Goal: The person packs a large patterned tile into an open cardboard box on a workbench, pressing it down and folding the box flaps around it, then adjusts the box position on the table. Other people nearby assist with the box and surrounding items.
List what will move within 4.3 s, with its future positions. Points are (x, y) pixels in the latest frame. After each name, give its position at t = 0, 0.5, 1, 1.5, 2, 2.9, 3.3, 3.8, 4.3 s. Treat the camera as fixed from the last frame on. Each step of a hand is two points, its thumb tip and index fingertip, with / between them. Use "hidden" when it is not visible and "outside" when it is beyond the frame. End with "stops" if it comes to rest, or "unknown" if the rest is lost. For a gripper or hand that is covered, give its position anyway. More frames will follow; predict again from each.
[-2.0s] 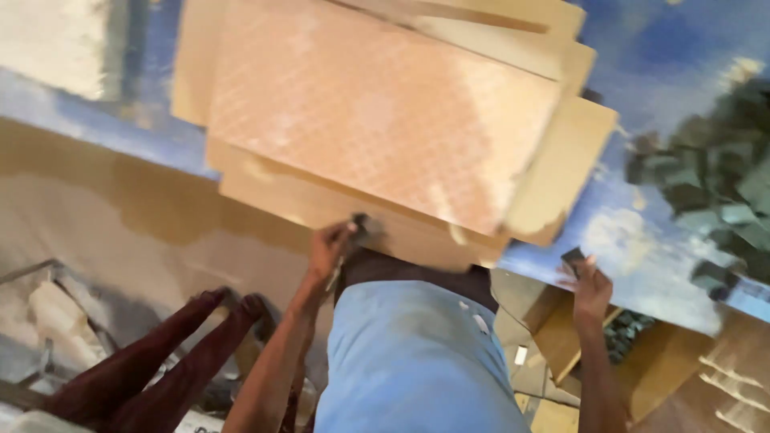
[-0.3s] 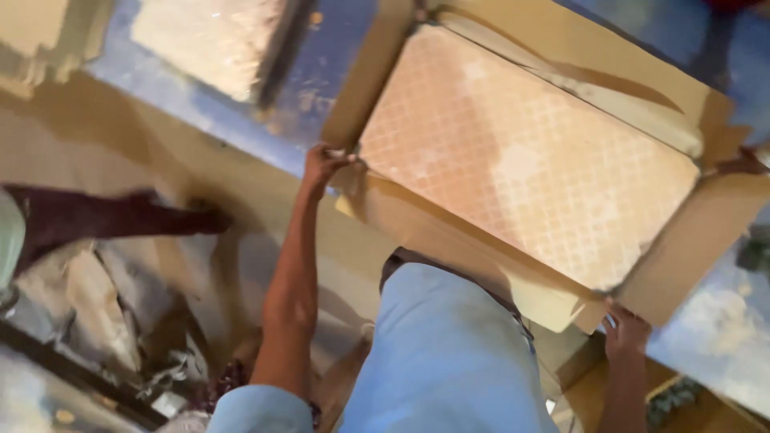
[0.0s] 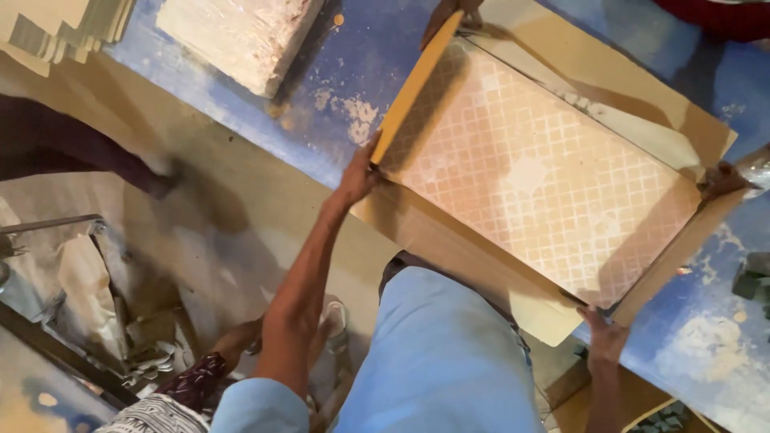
yellow cardboard box: (541, 178) (522, 182) (507, 166) (493, 170) (479, 176) hidden hidden hidden hidden
large patterned tile: (535, 171) (527, 177) (519, 160) (510, 175) (529, 193) hidden hidden hidden hidden
yellow cardboard box: hidden hidden hidden hidden hidden hidden (600, 237) (429, 183) (449, 185)
left hand: (384, 175)/(377, 140) (385, 163)/(366, 158) (373, 151)/(365, 160) (362, 161)/(353, 147) (469, 253)/(493, 237) (545, 313)/(530, 296) (517, 264)/(495, 250) (415, 276)/(383, 267) (501, 278)/(476, 217)
right hand: (593, 312)/(619, 297) (605, 302)/(610, 308) (590, 296)/(572, 300) (574, 304)/(565, 291) (676, 380)/(683, 369) outside (551, 345)/(548, 313) (495, 320)/(489, 303) (635, 233)/(675, 220)

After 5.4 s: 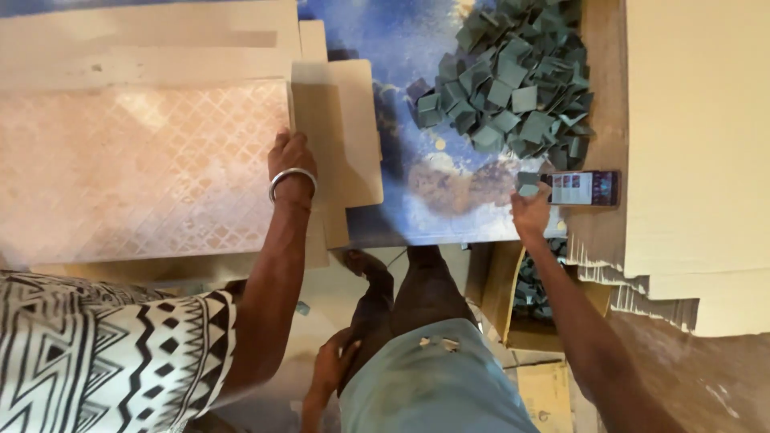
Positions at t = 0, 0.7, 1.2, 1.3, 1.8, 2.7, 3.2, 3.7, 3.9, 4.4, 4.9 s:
dark green corner protector: (527, 184) (509, 211) hidden hidden hidden (257, 308) (58, 340) (58, 318) (67, 324) (80, 332) (78, 340)
dark green corner protector: hidden hidden hidden hidden (583, 147) (457, 220) (344, 321) (362, 239) (354, 236) (360, 249) (356, 222)
left hand: (357, 339)/(351, 328) (469, 274)/(462, 271) (489, 263)/(485, 262) (481, 276)/(476, 274) (484, 312)/(479, 282) (258, 315)/(260, 314) (58, 339)/(66, 340) (55, 318)/(65, 322) (59, 318)/(69, 324) (60, 321)/(91, 332) (57, 328)/(93, 333)
right hand: (510, 194)/(531, 185) (507, 223)/(518, 206) (559, 181)/(560, 178) (578, 153)/(589, 148) (583, 147)/(589, 141) (453, 212)/(461, 223) (345, 330)/(341, 315) (359, 238)/(366, 249) (346, 233)/(352, 241) (343, 218)/(363, 238) (341, 192)/(361, 223)

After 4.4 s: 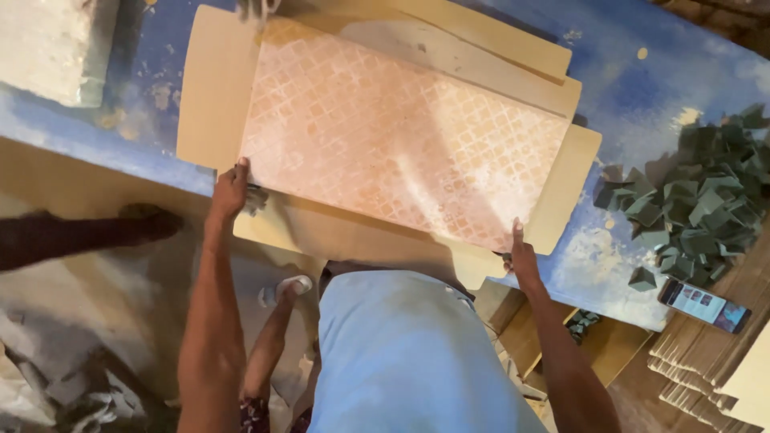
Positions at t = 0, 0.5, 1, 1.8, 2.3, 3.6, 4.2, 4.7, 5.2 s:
yellow cardboard box: (395, 135) (395, 135) (395, 135) (395, 135) (407, 123) (387, 119) (396, 124) (380, 123) (409, 143)
large patterned tile: (403, 135) (403, 135) (403, 135) (403, 135) (403, 135) (389, 113) (394, 119) (386, 124) (416, 142)
dark green corner protector: (508, 256) (524, 234) (513, 239) (510, 241) hidden hidden hidden hidden hidden
left hand: (243, 158)/(246, 179) (243, 164)/(250, 182) (242, 157)/(252, 181) (242, 142)/(252, 160) (245, 140)/(246, 163) (232, 152)/(242, 164) (236, 157)/(231, 171) (177, 169)/(205, 165) (395, 194)/(360, 156)
right hand: (519, 224)/(508, 247) (534, 203)/(524, 236) (528, 210)/(514, 242) (525, 213)/(509, 239) (510, 217)/(515, 217) (504, 223)/(498, 239) (506, 222)/(488, 232) (492, 245)/(481, 258) (524, 238)/(507, 229)

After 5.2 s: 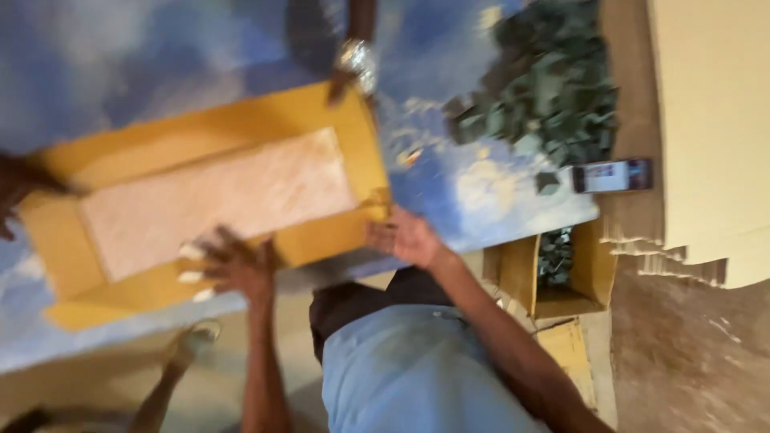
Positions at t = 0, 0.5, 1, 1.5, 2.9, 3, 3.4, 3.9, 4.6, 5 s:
yellow cardboard box: (217, 204) (213, 168) (243, 19) hidden hidden hidden hidden hidden hidden hidden
large patterned tile: (219, 202) (211, 165) outside hidden hidden hidden hidden hidden hidden hidden
yellow cardboard box: hidden hidden hidden (344, 169) (173, 273) (168, 274) (175, 286) (162, 288) (180, 237) (180, 237)
left hand: (270, 236)/(212, 226) (272, 203)/(218, 210) (500, 170)/(467, 143) (307, 295)/(284, 290) (357, 315)/(353, 293) (385, 348)/(381, 327) (348, 421)/(337, 406) outside/(328, 428) (381, 398)/(371, 382) (411, 365)/(394, 335)
right hand: (401, 204)/(385, 204) (643, 169)/(692, 150) (589, 183)/(593, 176) (413, 299)/(386, 289) (356, 202)/(360, 199) (360, 212)/(363, 210) (353, 252)/(356, 247) (350, 266)/(352, 259) (420, 251)/(430, 249) (457, 240)/(467, 250)

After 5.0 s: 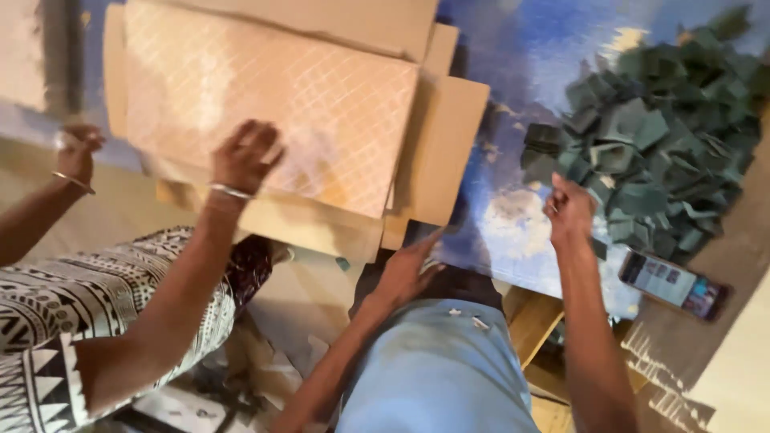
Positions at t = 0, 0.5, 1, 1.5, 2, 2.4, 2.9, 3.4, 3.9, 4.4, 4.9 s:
dark green corner protector: hidden (459, 212) (172, 145) (108, 139) (148, 147) (166, 147) (161, 156) (169, 162) (153, 140) (156, 145) (152, 126)
dark green corner protector: hidden (473, 225) (393, 244) (318, 262) (354, 126) (178, 27) (173, 26) (209, 44) (448, 182) (429, 169) (441, 159)
left hand: (442, 267)/(440, 229) (454, 235)/(459, 205) (175, 155)/(178, 150) (112, 135)/(120, 145) (147, 139)/(159, 151) (160, 145)/(176, 158) (156, 149)/(177, 160) (164, 154)/(180, 156) (150, 133)/(169, 149) (152, 146)/(168, 154) (150, 125)/(164, 132)
right hand: (557, 178)/(563, 193) (485, 220)/(491, 230) (361, 257)/(364, 251) (314, 245)/(327, 224) (347, 131)/(349, 117) (164, 23)/(180, 14) (160, 31)/(178, 24) (198, 39)/(207, 26) (453, 180)/(458, 180) (425, 165)/(429, 166) (433, 166)/(440, 166)

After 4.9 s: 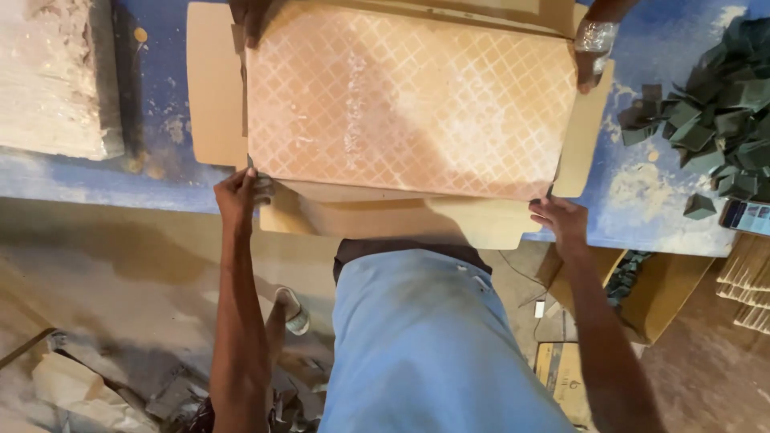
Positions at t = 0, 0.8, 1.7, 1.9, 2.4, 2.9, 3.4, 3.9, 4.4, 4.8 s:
yellow cardboard box: (403, 102) (403, 102) (407, 107) (399, 111) (396, 109) (386, 126) (426, 93) outside hidden hidden
large patterned tile: (407, 102) (407, 102) (405, 103) (398, 106) (398, 105) (386, 129) (430, 91) outside hidden hidden
yellow cardboard box: hidden hidden hidden hidden hidden hidden hidden hidden outside (652, 109)
dark green corner protector: (251, 171) (260, 157) hidden hidden hidden hidden hidden hidden hidden hidden
dark green corner protector: (547, 195) (554, 175) hidden hidden hidden hidden hidden hidden hidden hidden
left hand: (252, 171)/(260, 176) (256, 162)/(240, 168) (285, 176)/(261, 154) (265, 170)/(245, 174) (258, 182)/(254, 182) (337, 197)/(290, 187) (456, 187)/(460, 155) (561, 253)/(557, 235) (580, 226)/(565, 205) (557, 198)/(498, 176)
right hand: (543, 202)/(542, 200) (557, 181)/(560, 182) (522, 179)/(527, 167) (526, 177)/(526, 177) (529, 189)/(521, 190) (521, 193)/(501, 187) outside outside outside (585, 247)/(571, 230)

